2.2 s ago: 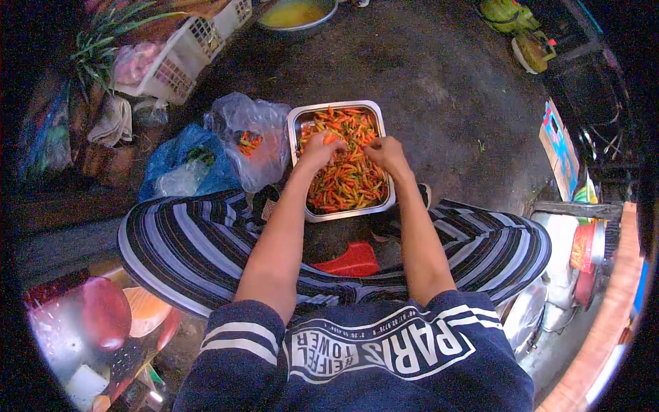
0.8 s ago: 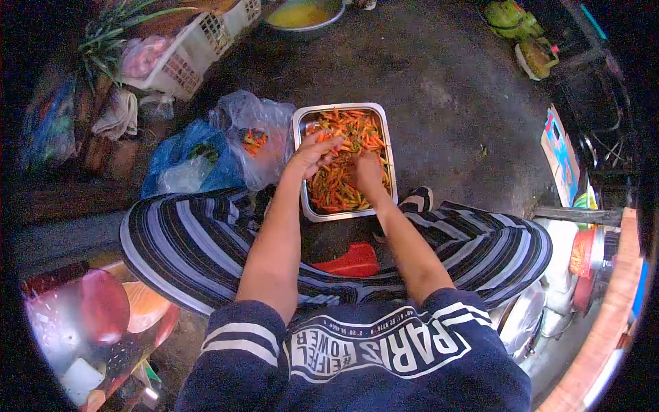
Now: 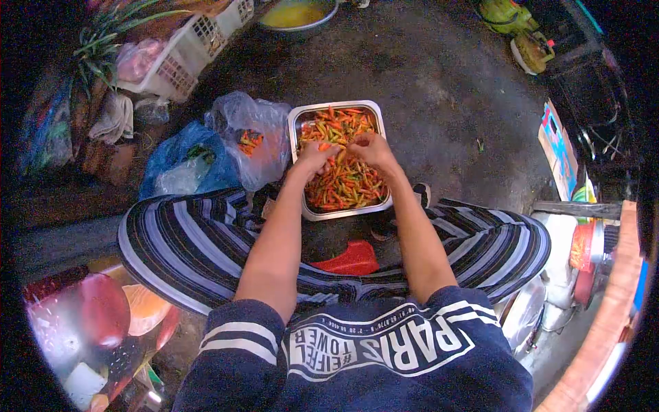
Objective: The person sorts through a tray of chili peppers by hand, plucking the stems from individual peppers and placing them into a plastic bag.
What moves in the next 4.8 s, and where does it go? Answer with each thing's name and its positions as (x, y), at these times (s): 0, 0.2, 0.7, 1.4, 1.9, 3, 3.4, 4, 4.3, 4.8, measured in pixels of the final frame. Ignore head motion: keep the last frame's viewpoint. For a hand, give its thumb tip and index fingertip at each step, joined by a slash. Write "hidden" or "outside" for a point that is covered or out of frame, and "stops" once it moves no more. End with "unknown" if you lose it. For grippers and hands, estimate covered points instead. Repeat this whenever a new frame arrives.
handful of red and orange chili peppers: (324, 147) (328, 148) (324, 147) (336, 150) (328, 150) (336, 152) (336, 151) (331, 143) (323, 135) (338, 141)
left hand: (338, 150)/(335, 150) (343, 152)/(340, 150) (339, 153)/(337, 147) (345, 155)/(342, 146) (345, 157)/(341, 150) (350, 160)/(348, 154) (351, 160)/(351, 158) (341, 150)/(337, 142) (335, 137)/(325, 132) (353, 148)/(347, 145)
right hand: (353, 148)/(354, 146) (350, 149)/(351, 148) (357, 158)/(357, 149) (353, 152)/(355, 149) (376, 169)/(379, 165) (358, 156)/(358, 155) (361, 156)/(359, 156) (364, 160)/(370, 158) (360, 148)/(362, 142) (358, 142)/(359, 140)

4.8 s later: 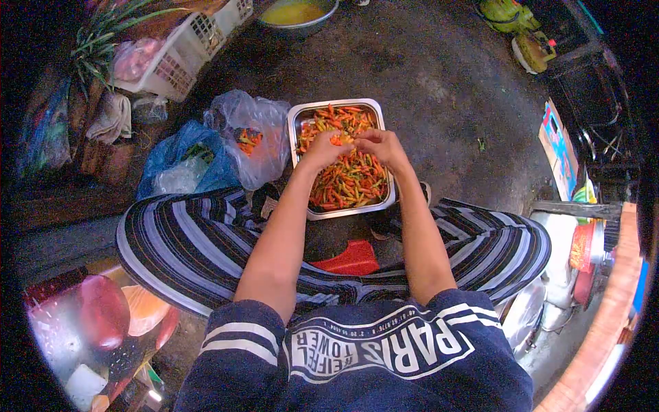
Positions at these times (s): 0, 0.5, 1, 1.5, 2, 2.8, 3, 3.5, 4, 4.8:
handful of red and orange chili peppers: (338, 140) (334, 142) (331, 143) (336, 135) (326, 132) (325, 136) (330, 136) (335, 138) (323, 142) (230, 133)
left hand: (353, 147)/(347, 144) (350, 150)/(347, 148) (345, 149)/(336, 138) (345, 137)/(342, 125) (341, 140)/(339, 133) (341, 140)/(337, 137) (344, 140)/(338, 137) (350, 144)/(344, 132) (344, 145)/(342, 139) (242, 124)/(238, 129)
right hand: (358, 141)/(360, 139) (362, 145)/(360, 146) (359, 157)/(368, 155) (359, 145)/(362, 138) (361, 139)/(359, 140) (358, 138)/(358, 133) (358, 134)/(359, 135) (360, 129)/(358, 129) (349, 132)/(347, 134) (338, 163)/(346, 159)

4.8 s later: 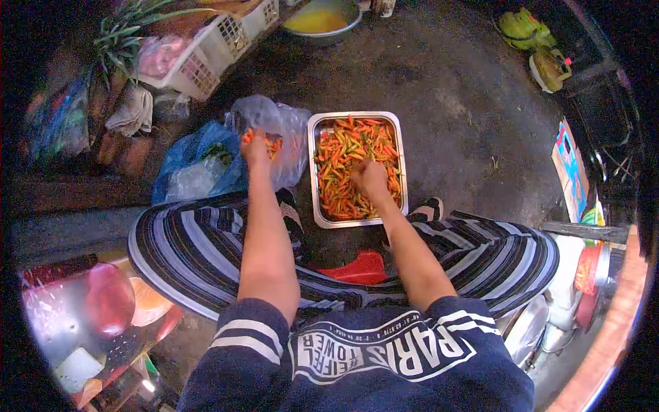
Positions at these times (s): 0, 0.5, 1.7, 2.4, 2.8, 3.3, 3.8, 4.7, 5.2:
handful of red and orange chili peppers: hidden hidden hidden (344, 150) (346, 158) (331, 160) (351, 160) (346, 137) (331, 159)
left hand: (263, 129)/(258, 133) (279, 126)/(267, 123) (314, 127)/(306, 127) (346, 141)/(346, 144) (356, 147)/(356, 150) (333, 149)/(333, 151) (355, 149)/(354, 149) (354, 134)/(350, 129) (334, 151)/(334, 152)
right hand: (355, 174)/(363, 170) (364, 155)/(363, 156) (366, 148)/(370, 145) (361, 143)/(358, 141) (371, 147)/(369, 146) (362, 153)/(364, 151) (362, 147)/(361, 146) (363, 131)/(366, 129) (358, 159)/(360, 155)

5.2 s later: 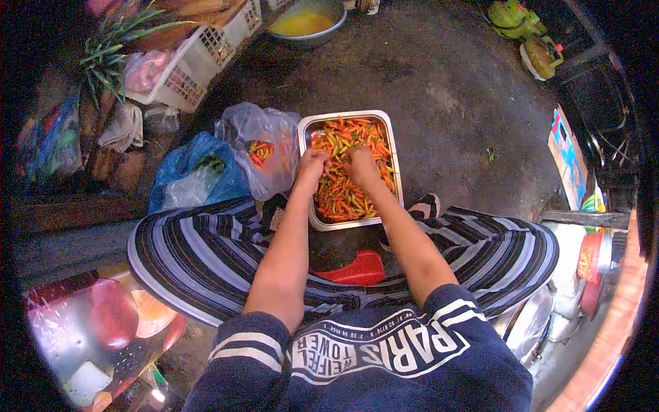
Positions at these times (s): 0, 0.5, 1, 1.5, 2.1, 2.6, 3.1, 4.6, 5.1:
handful of red and orange chili peppers: (322, 162) (325, 164) (335, 165) (320, 162) (337, 163) (343, 161) (337, 160) (351, 162) (348, 168)
left hand: (325, 154)/(325, 154) (324, 156)/(324, 156) (341, 158)/(341, 157) (326, 153)/(326, 156) (347, 161)/(344, 163) (353, 160)/(353, 159) (350, 162)/(345, 163) (360, 163)/(360, 160) (357, 169)/(358, 169)
right hand: (350, 160)/(351, 156) (348, 163)/(350, 161) (350, 154)/(348, 156) (345, 170)/(347, 166) (354, 159)/(356, 158) (364, 153)/(360, 154) (386, 180)/(394, 178) (367, 162)/(367, 163) (367, 164)/(365, 166)

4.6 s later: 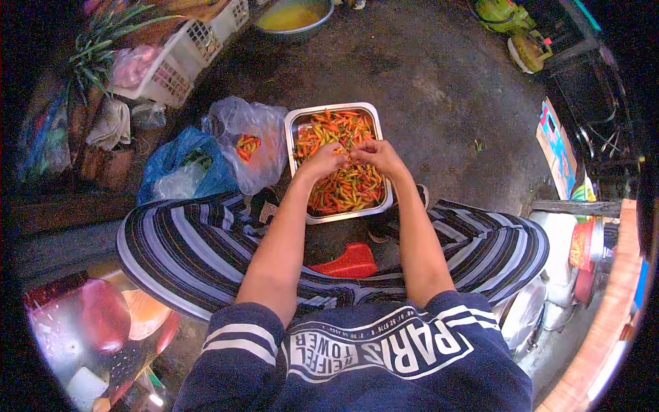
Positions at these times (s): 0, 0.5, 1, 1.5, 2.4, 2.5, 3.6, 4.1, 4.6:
handful of red and orange chili peppers: (339, 153) (335, 159) (332, 160) (324, 162) (332, 150) (334, 148) (326, 155) (331, 153) (334, 151)
left hand: (348, 154)/(347, 152) (344, 159)/(346, 160) (341, 153)/(339, 152) (334, 152)/(336, 155) (345, 155)/(344, 152) (347, 154)/(346, 150) (334, 155)/(331, 157) (342, 153)/(340, 149) (345, 155)/(342, 145)

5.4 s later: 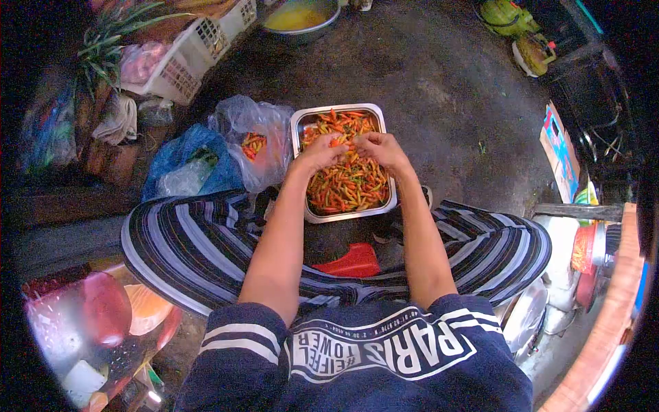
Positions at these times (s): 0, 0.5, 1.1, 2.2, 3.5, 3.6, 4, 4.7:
handful of red and orange chili peppers: (337, 142) (340, 147) (328, 144) (231, 125) hidden hidden hidden hidden
left hand: (349, 148)/(349, 144) (350, 150)/(351, 148) (342, 144)/(345, 140) (243, 128)/(240, 128) unknown
right hand: (358, 141)/(356, 142) (363, 148)/(361, 150) (361, 146)/(357, 147) (360, 150)/(359, 149) (360, 158)/(360, 154) (359, 159)/(359, 155) (357, 160)/(358, 156) (367, 160)/(367, 157)

